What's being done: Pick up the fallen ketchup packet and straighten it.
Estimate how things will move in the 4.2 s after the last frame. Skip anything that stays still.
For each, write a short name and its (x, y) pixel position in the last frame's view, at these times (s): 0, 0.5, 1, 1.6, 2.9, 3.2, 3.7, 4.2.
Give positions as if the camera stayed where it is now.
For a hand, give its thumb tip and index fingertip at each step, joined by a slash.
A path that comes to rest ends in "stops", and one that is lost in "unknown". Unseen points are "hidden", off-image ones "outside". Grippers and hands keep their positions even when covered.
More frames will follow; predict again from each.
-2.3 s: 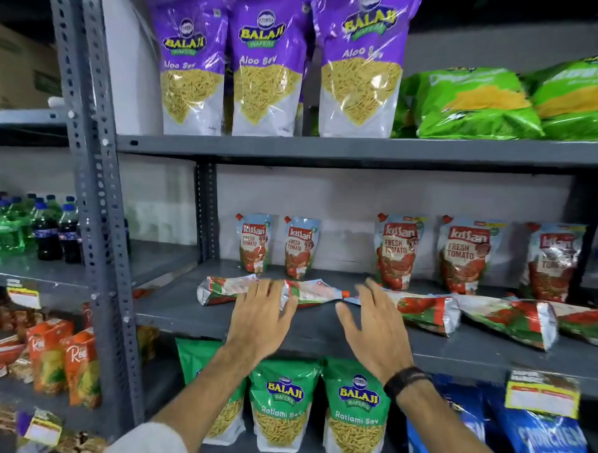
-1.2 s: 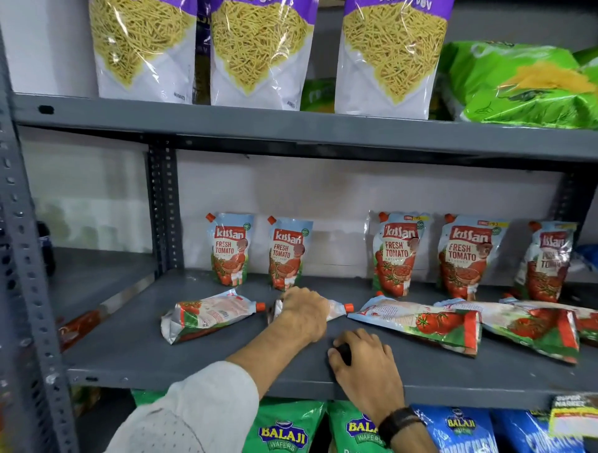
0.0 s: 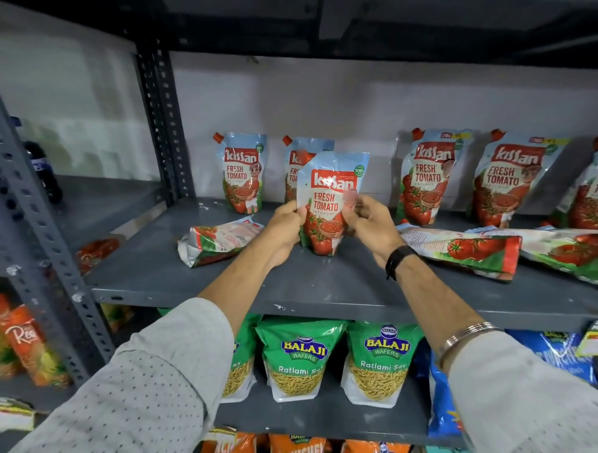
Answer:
small Kissan ketchup pouch: (329, 203) (331, 202) (331, 202) (331, 202) (331, 202) (331, 202) (331, 205) (305, 203)
small Kissan ketchup pouch: (219, 242) (219, 242) (232, 233) (217, 187) (224, 199) stops
left hand: (303, 214)/(312, 203) (281, 228)/(282, 202) (225, 236)/(220, 231) (217, 218)/(225, 199) (195, 181)/(205, 177) (196, 196)/(193, 207) (321, 239)/(307, 211) (294, 236)/(283, 215)
right hand: (345, 207)/(344, 201) (355, 204)/(361, 220) (274, 233)/(281, 255) (229, 212)/(230, 202) (245, 239)/(244, 225) (257, 249)/(260, 240) (341, 245)/(344, 227) (315, 240)/(315, 225)

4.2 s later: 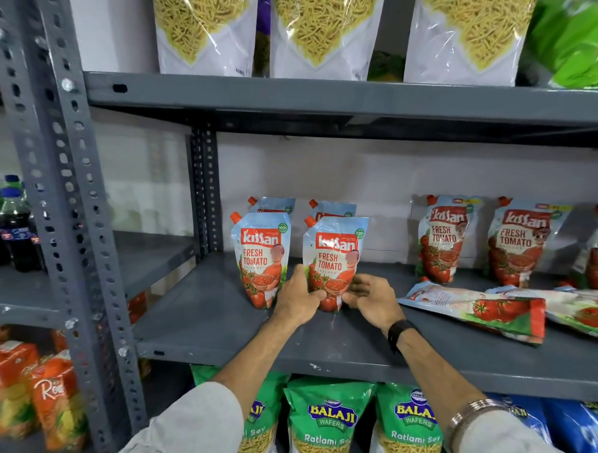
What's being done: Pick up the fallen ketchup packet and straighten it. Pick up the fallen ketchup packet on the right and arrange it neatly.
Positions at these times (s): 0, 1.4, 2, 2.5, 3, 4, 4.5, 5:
large Kissan ketchup pouch: (478, 309) (456, 261) (472, 262) (466, 258) (466, 259) (491, 261) stops
large Kissan ketchup pouch: (565, 308) (565, 308) (565, 308) (565, 308) (565, 308) (583, 270) (564, 267) (562, 264)
left hand: (324, 293)/(313, 272) (467, 297)/(461, 286) (448, 274)/(457, 262) (434, 296)/(439, 284) (436, 298)/(435, 280) (586, 319)/(563, 307) (552, 282)/(547, 268) (555, 302)/(542, 275)
right hand: (343, 298)/(343, 283) (506, 242)/(490, 249) (504, 276)/(486, 262) (503, 297)/(488, 286) (506, 299)/(493, 294) outside (597, 271)/outside outside/(580, 269)

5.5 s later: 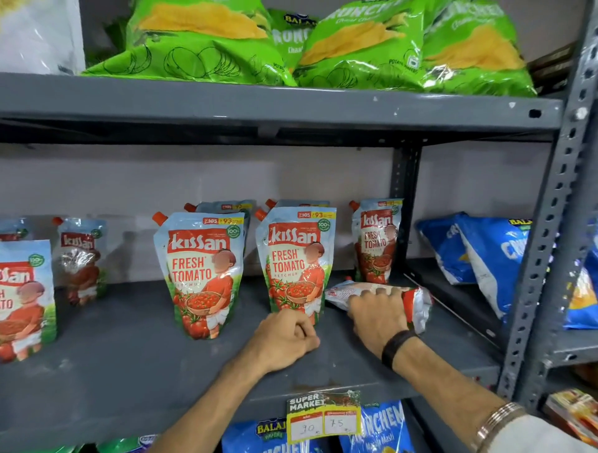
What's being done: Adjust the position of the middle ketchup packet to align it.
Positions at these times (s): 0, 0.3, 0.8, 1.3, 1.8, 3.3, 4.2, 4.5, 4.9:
large Kissan ketchup pouch: (296, 262) (296, 262) (296, 262) (296, 262) (296, 262) (295, 264) (305, 270) (310, 271) (310, 271)
large Kissan ketchup pouch: (381, 303) (386, 283) (404, 262) (397, 264) (400, 261) (405, 263) stops
left hand: (320, 342)/(313, 344) (351, 326)/(351, 320) (385, 284)/(386, 276) (371, 278)/(377, 279) (408, 315)/(384, 277) (299, 318)/(276, 289) (310, 324)/(287, 294) (277, 336)/(266, 321) (206, 330)/(171, 300)
right hand: (357, 315)/(357, 303) (392, 278)/(392, 280) (440, 258)/(430, 263) (430, 264)/(420, 276) (426, 306)/(417, 286) (304, 312)/(308, 288) (313, 321)/(316, 294) (323, 302)/(338, 314) (216, 339)/(248, 298)

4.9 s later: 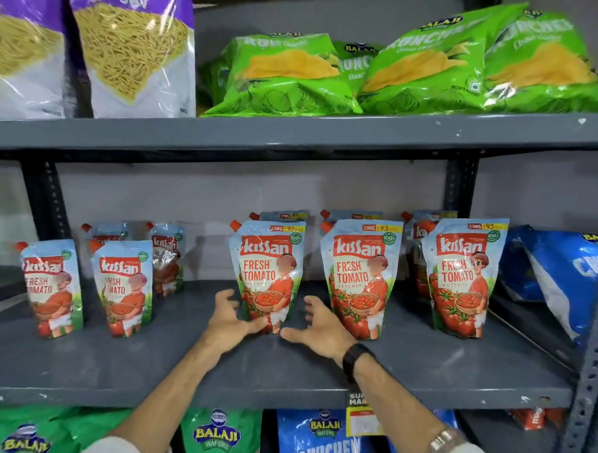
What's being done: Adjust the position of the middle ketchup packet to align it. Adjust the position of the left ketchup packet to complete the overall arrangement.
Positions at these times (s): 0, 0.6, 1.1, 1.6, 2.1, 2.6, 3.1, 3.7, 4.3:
left hand: (270, 325)/(239, 296) (265, 326)/(252, 298) (263, 335)/(250, 304) (267, 329)/(251, 299) (166, 323)/(158, 326) (123, 321)/(113, 295) (110, 328)/(111, 309) (41, 330)/(38, 300) (43, 330)/(45, 305)
right hand: (279, 333)/(304, 299) (275, 323)/(284, 302) (276, 331)/(285, 309) (277, 327)/(285, 306) (231, 322)/(240, 338) (129, 325)/(145, 303) (123, 323)/(144, 309) (44, 325)/(75, 310) (50, 326)/(70, 316)

